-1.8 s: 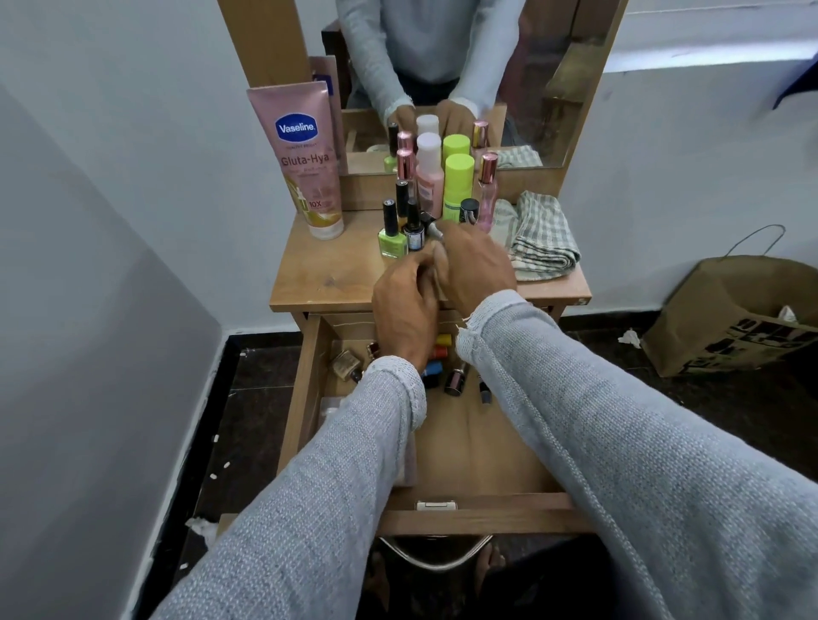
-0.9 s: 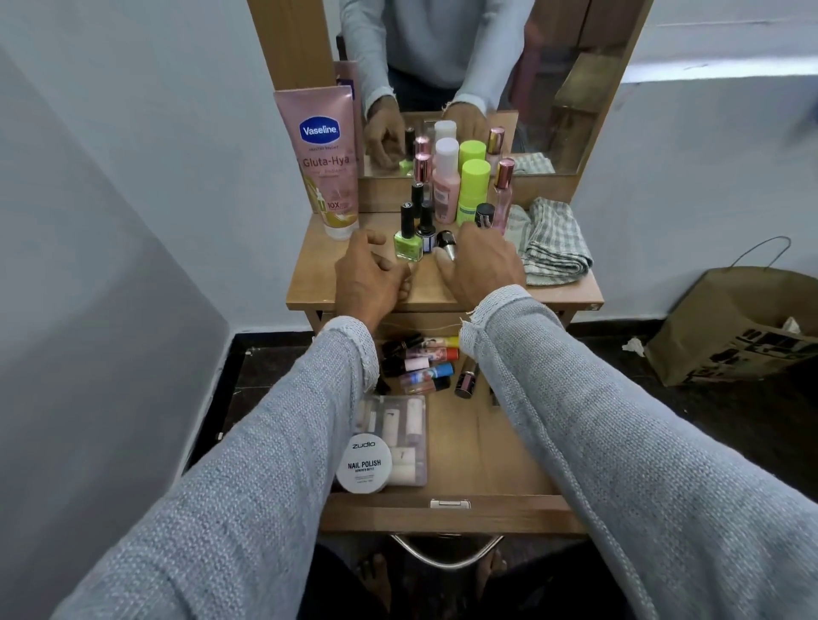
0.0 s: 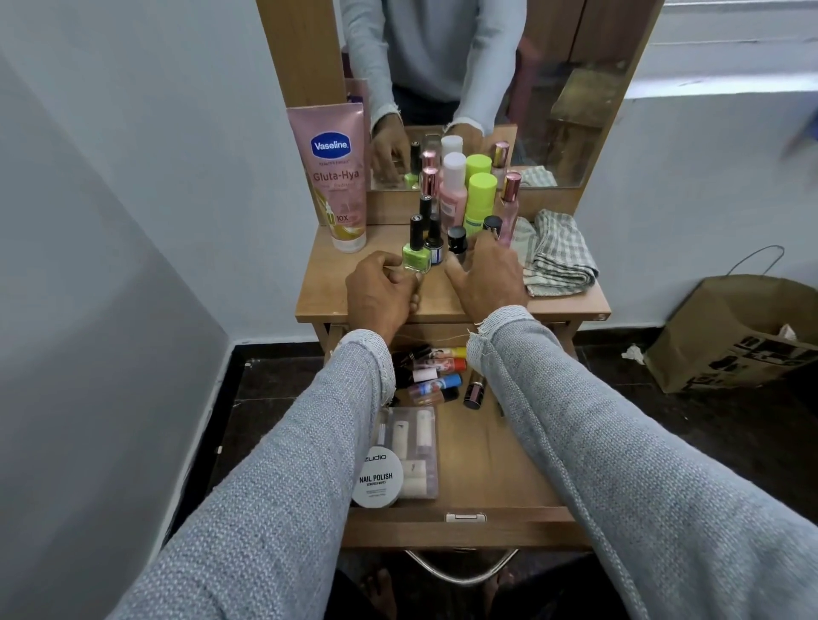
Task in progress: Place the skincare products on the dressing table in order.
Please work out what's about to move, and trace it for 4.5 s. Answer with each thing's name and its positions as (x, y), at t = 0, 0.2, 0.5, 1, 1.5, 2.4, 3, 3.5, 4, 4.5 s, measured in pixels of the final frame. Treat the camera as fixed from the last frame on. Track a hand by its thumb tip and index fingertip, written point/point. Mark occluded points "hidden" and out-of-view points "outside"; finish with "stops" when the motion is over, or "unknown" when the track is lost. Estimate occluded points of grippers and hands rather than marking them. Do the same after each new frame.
small clear bottle with patterned dark cap: (492, 228) (492, 228) (492, 228) (492, 228) (492, 228) (474, 229) (474, 225) stops
left hand: (415, 274)/(404, 260) (416, 273)/(405, 262) (415, 274)/(407, 263) (415, 273)/(407, 265) (414, 272)/(406, 265) (411, 273)/(407, 268) (413, 272)/(406, 265) (413, 271)/(405, 264) (402, 284)/(398, 268) (409, 299)/(396, 270)
right hand: (444, 254)/(461, 252) (446, 250)/(462, 247) (441, 245)/(456, 243) (444, 248)/(460, 243) (489, 257)/(510, 243) (474, 249)/(490, 235) (448, 250)/(459, 251) (456, 249)/(462, 253) (471, 362)/(469, 354) (476, 404)/(456, 379)

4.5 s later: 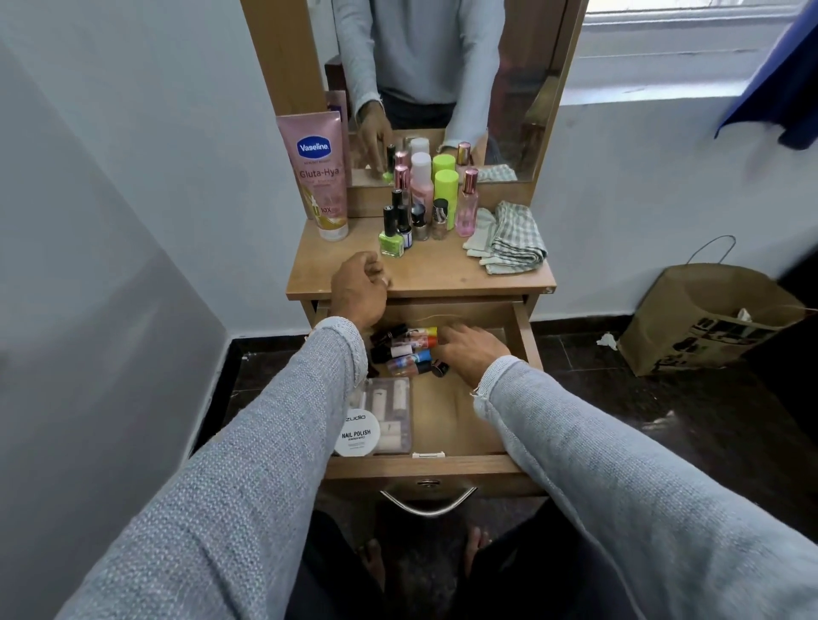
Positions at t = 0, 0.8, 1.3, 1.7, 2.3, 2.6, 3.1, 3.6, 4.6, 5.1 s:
brownish roll-on bottle with black cap: (441, 366) (447, 234) (435, 224) stops
small blue spray bottle: (467, 357) (467, 357) (467, 357) (467, 357) (470, 364) (460, 354) (471, 226) (454, 213) stops
left hand: (384, 278)/(373, 254) (386, 277)/(378, 254) (384, 275)/(376, 253) (384, 274)/(380, 254) (383, 283)/(388, 258) (381, 281)/(382, 254) (379, 282)/(380, 253) (379, 279)/(383, 253) (377, 300)/(376, 269) (373, 446)/(362, 395)
right hand: (445, 370)/(429, 350) (439, 241)/(449, 231) (429, 239)/(442, 230) (438, 241)/(446, 229) (484, 366)/(454, 354) (462, 356)/(448, 343) (458, 234)/(474, 228) (445, 231)/(461, 229) (428, 366)/(438, 374) (389, 402)/(399, 410)

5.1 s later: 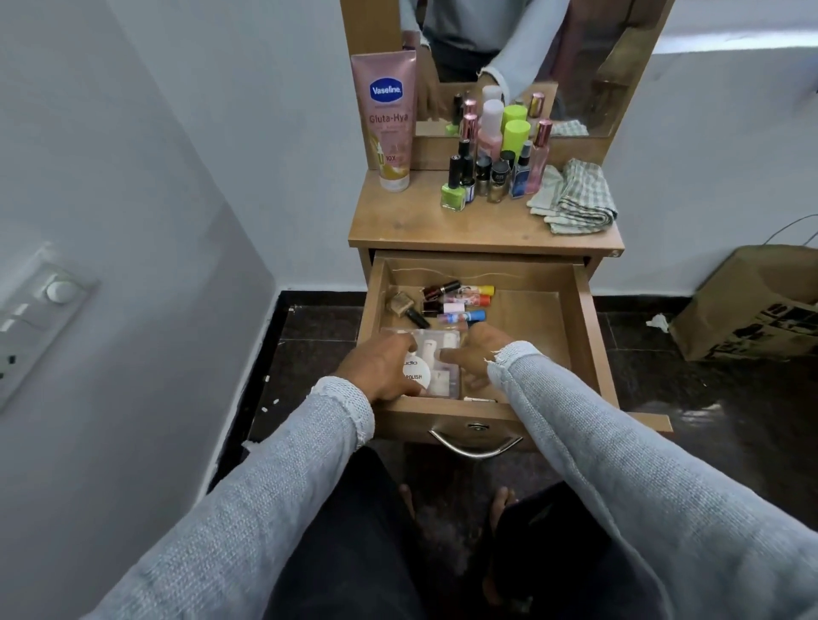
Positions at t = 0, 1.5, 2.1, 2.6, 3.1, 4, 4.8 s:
round white nail polish remover tub: (413, 372) (361, 242) (351, 240) (350, 231) (360, 197) (384, 197) (382, 194)
flat clear plastic case: (431, 360) (402, 224) (393, 214) (391, 206) (394, 199) (399, 202) (399, 202)
left hand: (425, 390)/(416, 343) (352, 241)/(347, 239) (343, 236)/(339, 237) (340, 229)/(335, 229) (353, 195)/(345, 194) (378, 182)/(356, 182) (381, 221)/(381, 216)
right hand: (441, 352)/(451, 360) (426, 226)/(444, 216) (414, 219)/(425, 209) (398, 243)/(383, 221) (401, 237)/(385, 214) (436, 239)/(440, 225) (415, 317)/(423, 308)

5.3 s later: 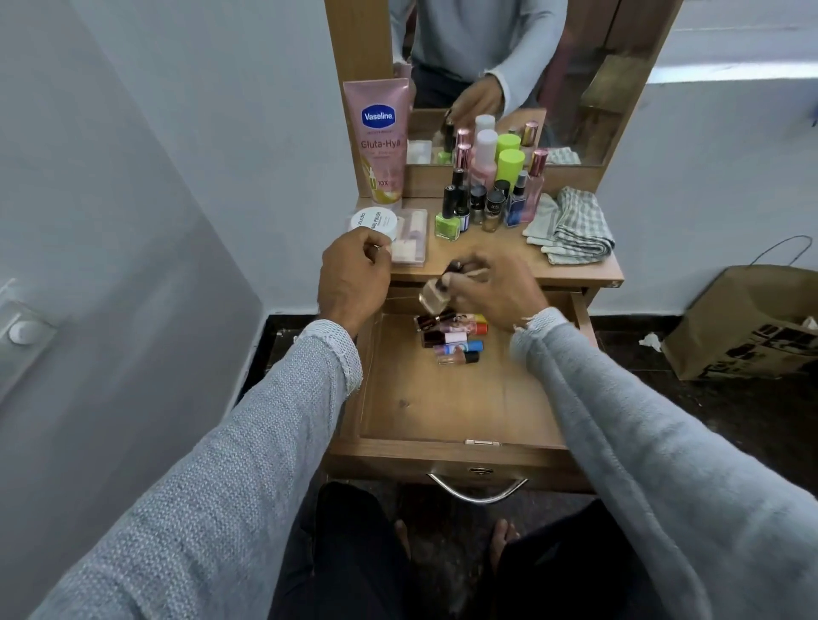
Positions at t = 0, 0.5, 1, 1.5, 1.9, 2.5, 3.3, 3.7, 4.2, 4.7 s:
square beige nail polish with black cap: (438, 291) (447, 230) stops
dark red nail polish with black cap: (435, 320) (435, 320) (435, 320) (435, 320) (435, 320) (439, 319) (464, 279) (483, 220) stops
left hand: (382, 245)/(385, 239) (403, 253)/(401, 244) (414, 259)/(412, 251) (418, 266)/(419, 258) (422, 315)/(428, 307) (429, 325)/(432, 320) (446, 298)/(454, 269) (441, 346)/(444, 330) (430, 343)/(435, 326) (428, 338)/(428, 328)
right hand: (446, 279)/(448, 269) (456, 217)/(447, 200) (452, 216)/(440, 197) (454, 246)/(460, 229) (450, 242)/(462, 233) (484, 334)/(485, 328) (461, 291)/(467, 277) (477, 231)/(487, 218) (476, 235)/(486, 221) (496, 276)/(497, 277)

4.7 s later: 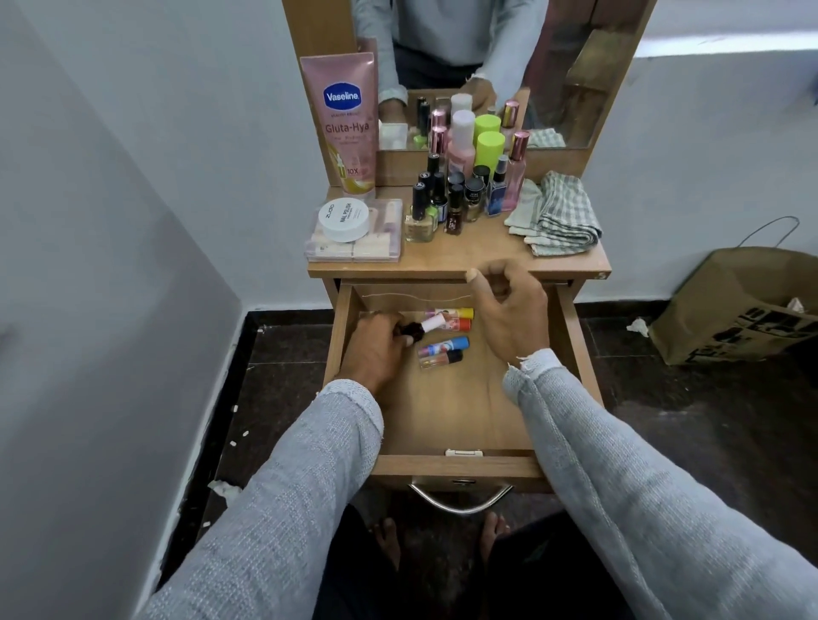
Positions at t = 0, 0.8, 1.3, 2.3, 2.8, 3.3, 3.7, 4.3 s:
dark nail polish with white cap: (423, 327) (459, 225) (446, 218) stops
lip balm with yellow end: (455, 313) (455, 313) (455, 313) (455, 313) (473, 347) (488, 302) (497, 233) (491, 236)
lip balm with blue end: (445, 346) (445, 346) (446, 348) (432, 331) (434, 342) (445, 320) (443, 324) (446, 328)
left hand: (407, 337)/(407, 326) (426, 352)/(427, 338) (425, 354)/(427, 339) (409, 334)/(415, 323) (409, 338)/(418, 327) (416, 323)/(424, 308) stops
right hand: (476, 271)/(477, 272) (449, 237)/(462, 225) (443, 235)/(457, 215) (471, 346)/(466, 322) (462, 361)/(463, 343) (488, 316)/(490, 295) (501, 240)/(504, 222) (508, 242)/(510, 227)

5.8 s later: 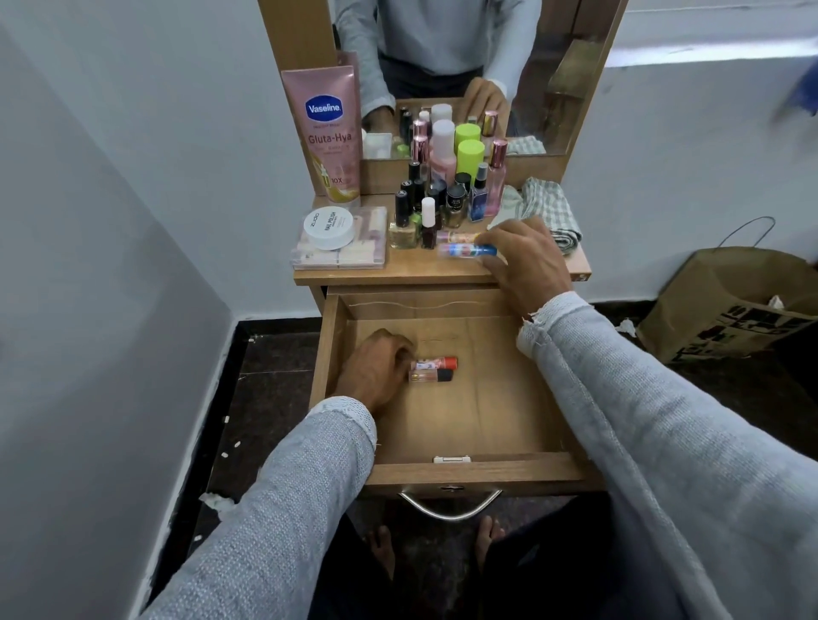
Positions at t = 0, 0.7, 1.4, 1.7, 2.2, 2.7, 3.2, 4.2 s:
lip balm with red end: (435, 363) (435, 349) (463, 268) (459, 256) stops
slim clear vial with black cap: (431, 376) (431, 376) (431, 376) (432, 378) (424, 345) (367, 246) (376, 228) (375, 224)
left hand: (410, 358)/(413, 347) (413, 351)/(419, 342) (420, 354)/(421, 346) (430, 386)/(431, 372) (418, 348)/(419, 335) (371, 249)/(360, 238) (380, 231)/(359, 212) (371, 252)/(365, 222)
right hand: (483, 252)/(483, 239) (480, 289)/(487, 269) (480, 279)/(485, 259) (472, 264)/(478, 242) (476, 267)/(484, 242) (470, 303)/(482, 281) (474, 320)/(474, 299) (476, 327)/(471, 314)

